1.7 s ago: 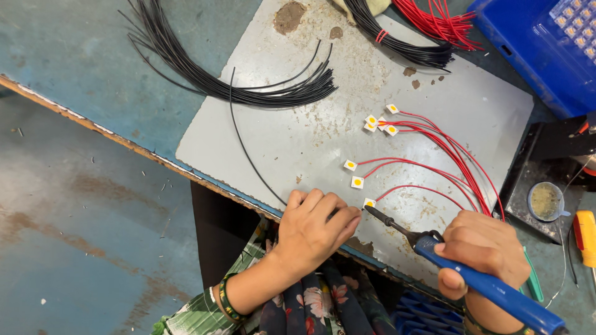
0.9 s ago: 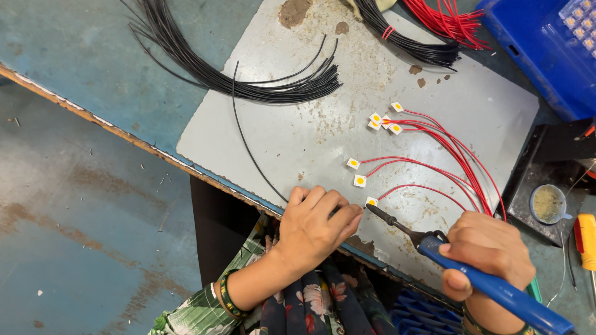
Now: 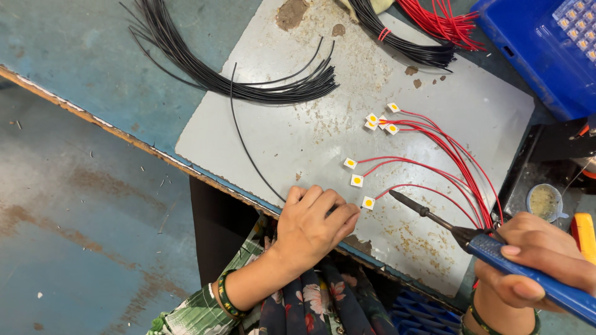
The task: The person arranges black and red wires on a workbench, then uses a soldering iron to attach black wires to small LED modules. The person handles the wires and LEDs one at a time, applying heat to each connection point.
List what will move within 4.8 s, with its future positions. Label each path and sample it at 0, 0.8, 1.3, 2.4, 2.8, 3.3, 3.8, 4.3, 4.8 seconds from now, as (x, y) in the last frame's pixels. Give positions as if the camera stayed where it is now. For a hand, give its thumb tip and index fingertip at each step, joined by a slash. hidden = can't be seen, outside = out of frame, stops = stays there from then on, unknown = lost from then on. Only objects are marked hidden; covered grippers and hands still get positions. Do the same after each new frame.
blue soldering iron: (503, 259) (513, 235) (527, 234) (473, 228) (462, 226) (454, 223) (448, 222) (443, 222) (437, 223)
single black wire: (281, 199) (267, 190) stops
single black wire: hidden hidden (273, 115) (275, 166) (276, 166) stops
left hand: (355, 215)/(354, 211) (310, 120)/(308, 99) (313, 119)/(310, 113) (338, 195)/(338, 187) (337, 197)/(340, 188) stops
right hand: (525, 266)/(525, 250) (545, 255)/(538, 230) (569, 258)/(557, 230) (493, 248)/(498, 216) (467, 238)/(473, 208) (455, 231)/(463, 204) (450, 229)/(459, 201) (445, 229)/(451, 202) (432, 231)/(438, 206)

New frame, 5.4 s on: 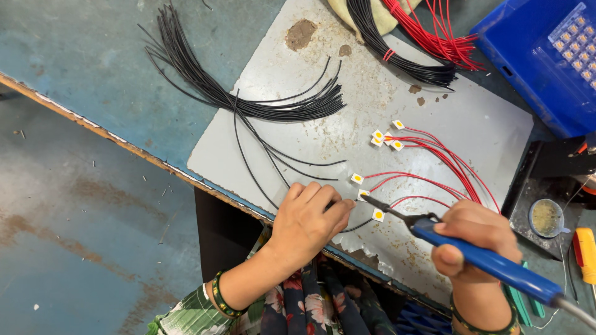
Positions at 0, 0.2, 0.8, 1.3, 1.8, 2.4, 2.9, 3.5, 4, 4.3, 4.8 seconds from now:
blue soldering iron: (451, 242) (463, 242) (447, 242) (442, 247) (448, 253) (502, 236) (530, 213) (502, 214) (485, 215) (472, 214) (467, 218)
left hand: (346, 213)/(351, 205) (347, 214)/(351, 205) (348, 213)/(352, 203) (351, 209)/(349, 204) (349, 210)/(348, 205) (352, 209)/(350, 205) (325, 186)/(325, 176) (342, 185)/(341, 176) (342, 187)/(343, 178) stops
right hand: (449, 253)/(458, 221) (468, 255)/(477, 226) (445, 251)/(452, 224) (432, 248)/(441, 229) (442, 262)/(449, 234) (524, 255)/(534, 228) (570, 231)/(554, 203) (530, 226)/(526, 202) (499, 224)/(503, 203) (483, 225)/(490, 200) (474, 229)/(482, 203)

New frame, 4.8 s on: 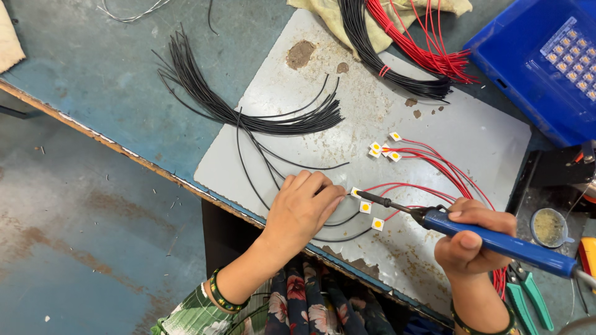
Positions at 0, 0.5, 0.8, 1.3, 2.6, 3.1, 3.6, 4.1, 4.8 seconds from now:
blue soldering iron: (462, 229) (455, 230) (453, 229) (454, 233) (460, 239) (444, 233) (440, 232) (447, 227) (545, 231)
right hand: (469, 240)/(477, 214) (461, 241)/(477, 216) (453, 243)/(474, 220) (460, 245)/(473, 218) (468, 251)/(470, 220) (445, 245)/(454, 215) (435, 234)/(446, 211) (442, 239)/(470, 210) outside/(572, 239)

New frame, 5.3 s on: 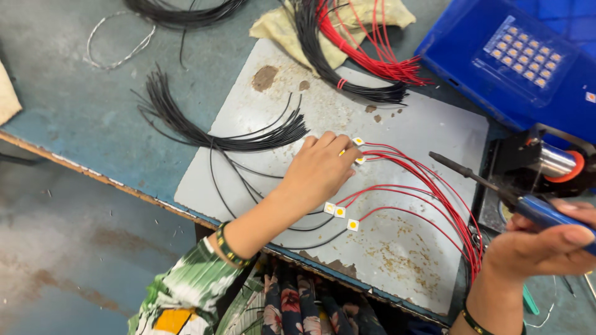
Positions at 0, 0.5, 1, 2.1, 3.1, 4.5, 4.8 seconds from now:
blue soldering iron: (536, 210) (523, 221) (517, 215) (510, 220) (515, 213) (453, 200) (447, 200)
LED module with red lead: (360, 159) (342, 185) stops
LED module with red lead: (340, 168) (333, 183) (334, 183) (334, 183) hidden (317, 170) (321, 182)
LED module with red lead: (333, 161) (327, 166) (322, 171) (326, 161) stops
left hand: (352, 176)/(355, 160) (321, 190)/(332, 182) (326, 161)/(328, 147) (314, 152)/(309, 148) (331, 193)/(331, 184) (307, 193)/(311, 183) (310, 193)/(315, 181)
right hand: (578, 240)/(549, 218) (565, 244)/(546, 224) (557, 234)/(535, 217) (538, 234)/(534, 214) (551, 230)/(535, 212) (494, 209)/(489, 193) (483, 204)/(491, 188)

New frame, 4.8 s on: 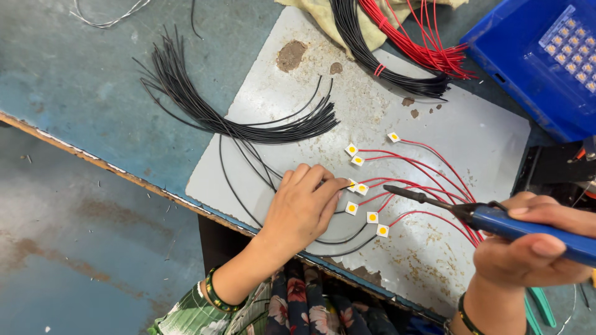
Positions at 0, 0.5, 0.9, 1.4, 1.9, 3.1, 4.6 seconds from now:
blue soldering iron: (499, 222) (473, 218) (463, 217) (466, 219) (459, 217) (448, 220) (436, 227)
right hand: (551, 237)/(549, 213) (493, 229)/(498, 203) (473, 230)/(484, 201) (479, 234)/(492, 205) (465, 224)/(475, 198) (450, 228)/(456, 202) (427, 231)/(448, 206)

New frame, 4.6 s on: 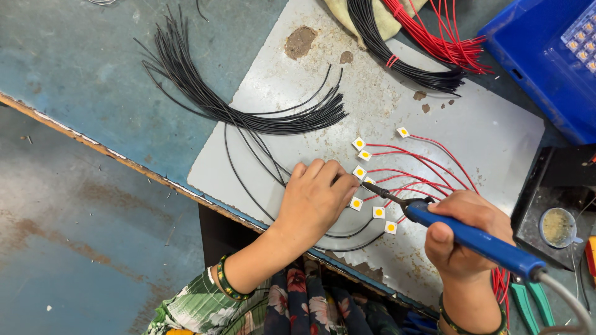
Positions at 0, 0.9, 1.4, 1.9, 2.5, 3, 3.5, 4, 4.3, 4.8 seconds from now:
blue soldering iron: (443, 225) (448, 222) (452, 223) (449, 218) (454, 211) (437, 229) (460, 226) (451, 221) (453, 225) (500, 219)
right hand: (434, 229)/(456, 205) (443, 227)/(457, 202) (452, 232)/(464, 205) (442, 222)/(458, 198) (455, 207)/(459, 198) (423, 228)/(444, 207) (460, 233)/(473, 206) (442, 223)/(459, 200) (454, 235)/(473, 210) (526, 227)/(522, 210)

